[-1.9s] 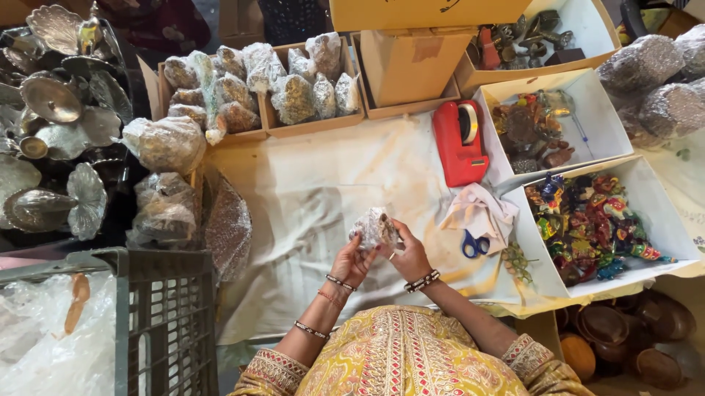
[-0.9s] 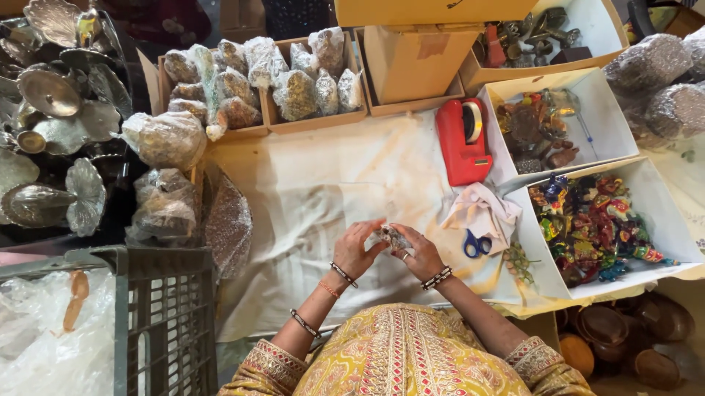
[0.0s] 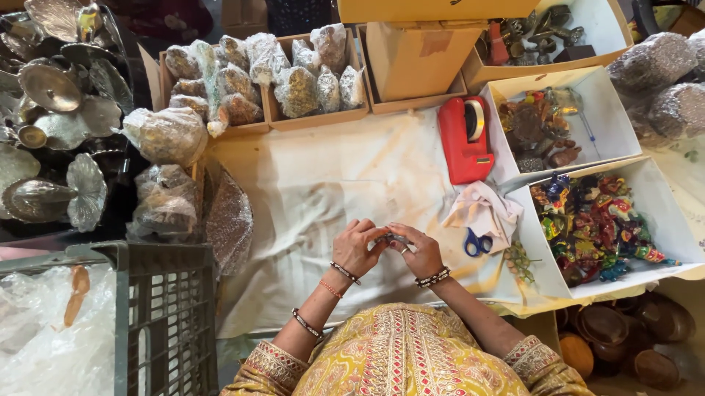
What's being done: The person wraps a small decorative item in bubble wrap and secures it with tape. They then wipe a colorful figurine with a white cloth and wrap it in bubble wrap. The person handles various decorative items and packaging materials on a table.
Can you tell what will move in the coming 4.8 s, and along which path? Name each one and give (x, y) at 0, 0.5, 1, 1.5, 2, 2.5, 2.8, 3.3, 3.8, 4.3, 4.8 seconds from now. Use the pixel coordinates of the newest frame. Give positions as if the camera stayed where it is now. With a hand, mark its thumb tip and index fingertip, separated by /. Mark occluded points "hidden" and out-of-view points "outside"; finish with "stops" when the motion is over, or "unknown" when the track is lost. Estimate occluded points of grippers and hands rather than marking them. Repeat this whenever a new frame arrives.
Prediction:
right hand: (392, 244)/(391, 227) (396, 241)/(394, 229) (402, 226)/(402, 208) (385, 244)/(386, 229) (480, 167)/(479, 162) (478, 146)/(483, 152) (487, 153)/(486, 153) (477, 169)/(478, 170) (449, 193)/(446, 187) (387, 228)/(391, 234) (390, 231)/(394, 239)

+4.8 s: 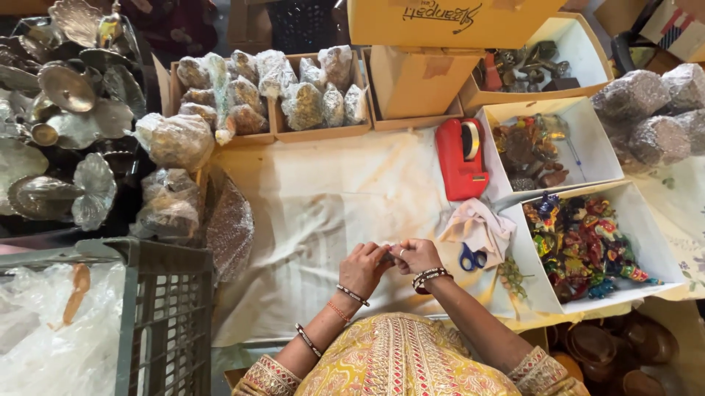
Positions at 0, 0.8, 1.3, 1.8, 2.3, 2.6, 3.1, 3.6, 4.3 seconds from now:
small bubble-wrapped item: (389, 251) (394, 257) (394, 251) (383, 242) (366, 241) (363, 248) (365, 270) (377, 247) (392, 239)
left hand: (392, 263)/(388, 248) (390, 268)/(390, 251) (390, 263)/(388, 247) (378, 254)/(373, 239) (369, 254)/(358, 235) (346, 243)/(349, 242) (351, 253)/(365, 262) (339, 257)/(354, 267) (343, 259)/(344, 258)
right hand: (393, 246)/(397, 255) (395, 262)/(404, 257) (394, 259)/(404, 256) (386, 251)/(393, 249) (387, 259)/(392, 250) (388, 265)/(392, 243) (374, 287)/(373, 267) (387, 253)/(392, 241) (412, 238)/(410, 229)

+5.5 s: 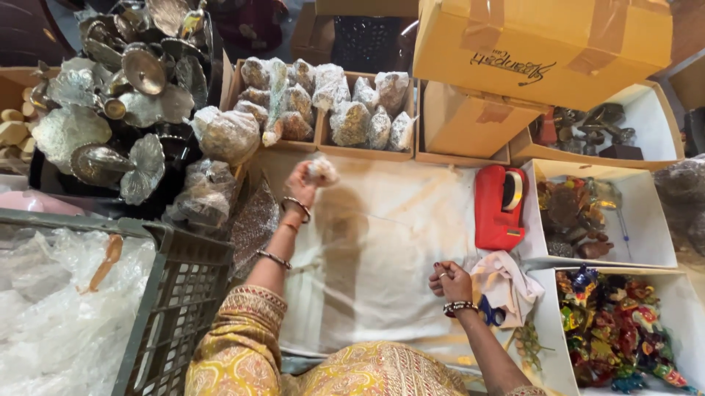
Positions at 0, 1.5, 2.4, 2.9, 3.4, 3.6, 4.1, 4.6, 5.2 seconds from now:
small bubble-wrapped item: (322, 169) (293, 152) stops
white wiping cloth: (507, 284) (507, 284) (507, 284) (497, 268) (502, 285) (490, 298) (479, 300) (456, 299) (433, 299)
left hand: (323, 178)/(315, 162) (357, 271)/(349, 242) (355, 269)/(344, 244) (395, 285)/(382, 261) (446, 282)/(452, 284) (425, 292)/(424, 286) (427, 299)/(424, 291) (430, 298)/(423, 291) (411, 286)/(422, 286)
right hand: (437, 264)/(435, 267) (438, 264)/(436, 266) (468, 281)/(469, 278) (501, 275)/(496, 267) (495, 292)/(491, 281) (502, 294)/(512, 266) (479, 291)/(491, 269) (472, 290)/(470, 282) (457, 296)/(456, 272)

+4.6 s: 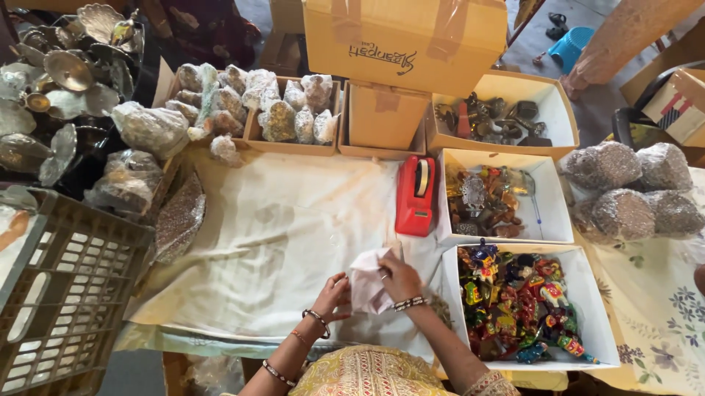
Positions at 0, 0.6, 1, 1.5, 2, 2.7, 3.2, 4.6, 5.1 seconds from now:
white wiping cloth: (369, 280) (344, 279) (358, 288) (350, 274) (351, 275) (410, 282) (517, 294) (281, 252) (262, 262)
dark blue painted figurine: (483, 255) (483, 255) (483, 255) (483, 255) (483, 255) (483, 255) (483, 255) hidden (287, 245)
left hand: (346, 281)/(345, 276) (322, 267)/(336, 268) (351, 286)/(354, 270) (304, 293)/(292, 266) (293, 298)/(292, 271) (287, 278)/(287, 252) (288, 277)/(287, 252) (296, 254)/(314, 241) (269, 242)/(285, 242)
right hand: (381, 270)/(379, 263) (357, 272)/(362, 252) (356, 271)/(352, 259) (336, 300)/(335, 270) (344, 286)/(340, 265) (406, 283)/(402, 264) (530, 275)/(534, 273) (280, 269)/(269, 246) (257, 281)/(245, 258)

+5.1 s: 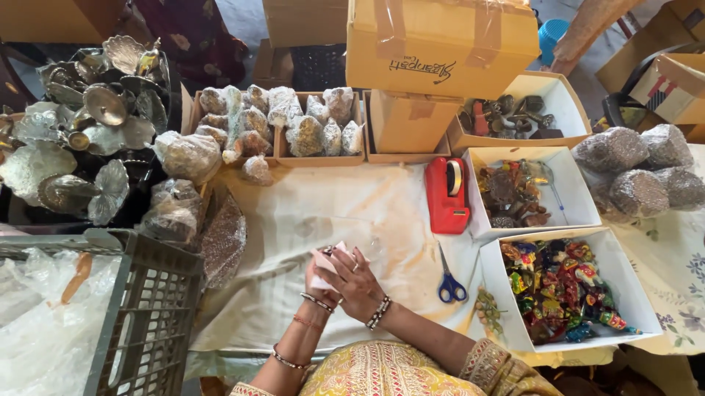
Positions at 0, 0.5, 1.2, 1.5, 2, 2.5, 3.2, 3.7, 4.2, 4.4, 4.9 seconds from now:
white wiping cloth: (328, 270) (387, 272) (346, 249) (369, 242) (354, 246) (360, 253) (346, 259) (370, 258) (369, 258) (373, 262) (353, 258)
dark blue painted figurine: (328, 252) (331, 268) (352, 287) (351, 282) (358, 286) (354, 271) (353, 274) (353, 276) (364, 279) (365, 282) (358, 292)
left hand: (319, 250)/(335, 248) (318, 248)/(325, 256) (336, 258)/(357, 266) (347, 263)/(364, 262) (349, 259)/(368, 267) (343, 254)/(360, 262) (355, 271)/(362, 265) (352, 266)/(359, 260) (358, 264)/(365, 263) (359, 269)/(368, 271) (356, 270)/(367, 275)
right hand: (330, 288)/(317, 267) (381, 291)/(376, 269) (346, 260)/(345, 249) (367, 245)/(367, 250) (355, 251)/(353, 246) (357, 263)/(355, 249) (345, 271)/(343, 257) (369, 258)/(373, 249) (364, 260)/(365, 249) (365, 264)/(373, 260) (355, 265)/(352, 262)

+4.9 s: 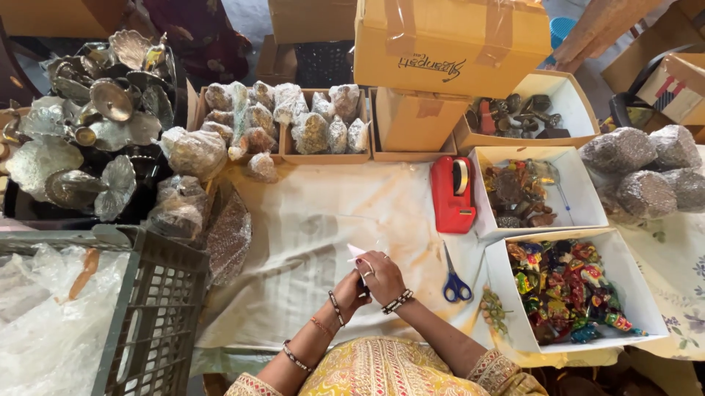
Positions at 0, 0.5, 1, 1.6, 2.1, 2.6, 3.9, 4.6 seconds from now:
white wiping cloth: (358, 255) (371, 256) (376, 263) (365, 260) (369, 256) (378, 261) (375, 254) (376, 251)
dark blue painted figurine: (362, 289) (360, 259) (367, 277) (372, 288) (371, 284) (370, 281) (373, 280) (364, 279)
left hand: (360, 268)/(371, 272) (347, 251)/(365, 249) (361, 266)/(364, 266) (371, 273)/(376, 272) (352, 258)/(371, 270) (361, 266)/(369, 270) (354, 260)/(368, 261) (356, 266)/(366, 263)
right hand: (360, 262)/(357, 259) (370, 267)/(367, 241) (368, 264)/(376, 261) (369, 251)/(368, 253) (369, 274)/(365, 251) (370, 266)/(375, 261) (372, 262)/(375, 251) (368, 261)/(374, 246)

